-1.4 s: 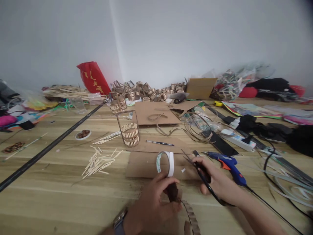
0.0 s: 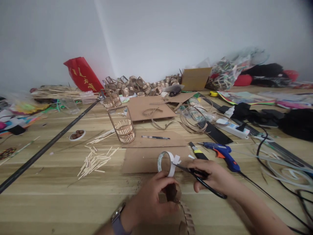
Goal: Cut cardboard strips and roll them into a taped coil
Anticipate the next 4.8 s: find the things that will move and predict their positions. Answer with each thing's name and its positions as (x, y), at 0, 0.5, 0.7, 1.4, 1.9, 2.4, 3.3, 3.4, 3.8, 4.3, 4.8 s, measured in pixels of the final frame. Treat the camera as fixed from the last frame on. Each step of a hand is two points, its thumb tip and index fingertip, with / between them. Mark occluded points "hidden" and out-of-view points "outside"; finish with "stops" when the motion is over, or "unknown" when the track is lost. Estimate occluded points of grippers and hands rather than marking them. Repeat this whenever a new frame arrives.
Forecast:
black-handled scissors: (196, 174) (199, 162) (195, 162) (184, 175) (189, 169) (193, 167) (196, 170) (195, 170) (199, 170) (186, 177) (188, 177)
coiled corrugated cardboard strip: (172, 193) (168, 186) (164, 179) (162, 176) (161, 180) (175, 190) (173, 196) (172, 195) (162, 184) (152, 179) (155, 181)
small piece of white tape: (177, 159) (185, 141) (181, 145) (169, 166) (173, 170) (181, 172) (185, 171) (185, 171) (178, 164) (173, 158) (175, 159)
left hand: (185, 210)/(181, 189) (178, 202)/(176, 182) (175, 190)/(171, 171) (172, 188)/(171, 171) (167, 195)/(170, 172) (179, 207)/(180, 187) (175, 207)/(185, 188) (173, 205)/(185, 188) (155, 188)/(171, 176) (142, 177)/(159, 168) (144, 181)/(162, 170)
right hand: (189, 190)/(183, 173) (194, 167)/(191, 157) (197, 163)/(192, 155) (189, 172)/(183, 167) (187, 174)/(187, 164) (180, 169)/(186, 168) (182, 168)/(189, 166) (180, 167)/(188, 166) (185, 167)/(187, 163) (188, 181)/(179, 185) (185, 179)/(178, 183)

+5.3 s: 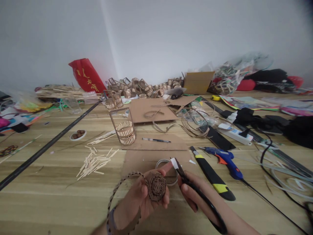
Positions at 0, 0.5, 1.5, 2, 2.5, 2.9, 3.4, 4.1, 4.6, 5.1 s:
black-handled scissors: (188, 183) (187, 184) (192, 176) (191, 165) stops
coiled corrugated cardboard strip: (157, 187) (158, 189) (154, 180) (163, 188) (164, 190) (165, 190) (164, 187) (166, 185) stops
small piece of white tape: (174, 163) (174, 163) (179, 164) (178, 165) (176, 164) hidden hidden (175, 185) (173, 184) (173, 180)
narrow sliver of white tape: hidden hidden (167, 167) (173, 171) (174, 173) (173, 173) (172, 171) hidden hidden hidden
left hand: (147, 187)/(165, 176) (149, 190)/(166, 177) (145, 180)/(160, 170) (158, 194)/(169, 176) (162, 196)/(172, 179) (162, 195)/(172, 179) (161, 192)/(170, 176) (174, 198)/(172, 175) stops
right hand: (180, 182)/(179, 189) (176, 181)/(180, 191) (198, 183)/(187, 169) (181, 168)/(179, 168) (181, 164)/(176, 164) (180, 163)/(174, 164) (180, 160)/(178, 166) (175, 178)/(177, 182) (169, 183)/(173, 182) (168, 185)/(164, 163)

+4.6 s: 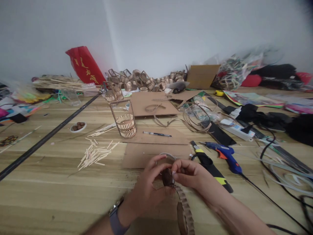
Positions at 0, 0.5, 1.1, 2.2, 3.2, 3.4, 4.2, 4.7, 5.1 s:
coiled corrugated cardboard strip: (167, 177) (167, 177) (165, 173) (168, 176) (162, 170) (162, 170) (162, 171) (163, 172) (161, 170)
small piece of white tape: (174, 176) (173, 173) hidden hidden (166, 166) (166, 166) (166, 166) (166, 167) (164, 164)
left hand: (177, 191)/(174, 169) (175, 190)/(173, 168) (171, 185)/(169, 165) (161, 185)/(172, 164) (159, 176)/(163, 159) (158, 177)/(163, 160) (157, 178)/(163, 162) (159, 179)/(163, 162) (156, 175)/(160, 159)
right hand: (171, 175)/(174, 175) (169, 177)/(165, 156) (172, 174)/(165, 169) (168, 167)/(170, 171) (170, 169)/(166, 173) (171, 170)/(167, 173) (171, 170)/(168, 175) (172, 169)/(170, 176) (171, 170)/(168, 174)

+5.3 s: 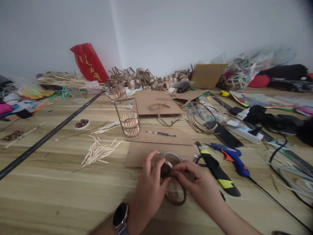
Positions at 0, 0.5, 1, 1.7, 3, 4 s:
coiled corrugated cardboard strip: (166, 170) (168, 171) (171, 174) (170, 175) (173, 172) (168, 169)
small piece of white tape: (170, 165) (170, 166) (178, 158) (187, 150) (185, 146) (185, 146)
left hand: (161, 175)/(166, 160) (163, 176)/(167, 162) (167, 177)/(169, 163) (166, 181)/(171, 165) (172, 179)/(176, 165) (161, 174)/(172, 160)
right hand: (176, 171)/(173, 174) (176, 171)/(174, 176) (179, 175)/(180, 180) (197, 150)/(196, 153) (184, 176)/(181, 176) (171, 169)/(178, 179)

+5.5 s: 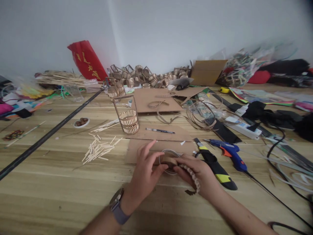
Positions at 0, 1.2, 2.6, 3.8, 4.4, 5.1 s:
coiled corrugated cardboard strip: (169, 163) (165, 162) (171, 172) (166, 164) (170, 170) (168, 167)
left hand: (164, 163)/(164, 156) (166, 159)/(169, 160) (173, 170)/(175, 174) (167, 161)/(174, 165) (172, 170)/(173, 171) (169, 168)/(166, 171)
right hand: (173, 166)/(169, 165) (173, 166)/(183, 169) (177, 178)/(171, 156) (183, 166)/(183, 167) (178, 166)/(178, 166) (176, 164)/(175, 170)

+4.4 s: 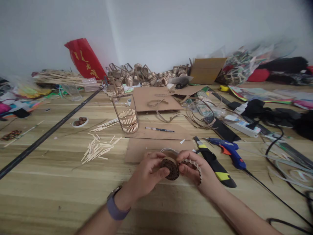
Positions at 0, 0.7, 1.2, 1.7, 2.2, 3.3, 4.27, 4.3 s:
coiled corrugated cardboard strip: (170, 169) (168, 165) (167, 164) (168, 166) (168, 163) (169, 162) (166, 163) (166, 163)
left hand: (172, 169)/(173, 170) (169, 167)/(165, 169) (165, 167)/(163, 170) (164, 167)/(165, 163) (166, 165)/(167, 161) (162, 162)/(165, 156) (165, 167)/(165, 153) (165, 167)/(165, 153)
right hand: (178, 165)/(178, 165) (175, 162)/(175, 169) (174, 166)/(172, 170) (176, 168)/(175, 172) (176, 165)/(173, 166) (176, 164)/(170, 161) (167, 167)/(169, 171) (167, 167)/(169, 171)

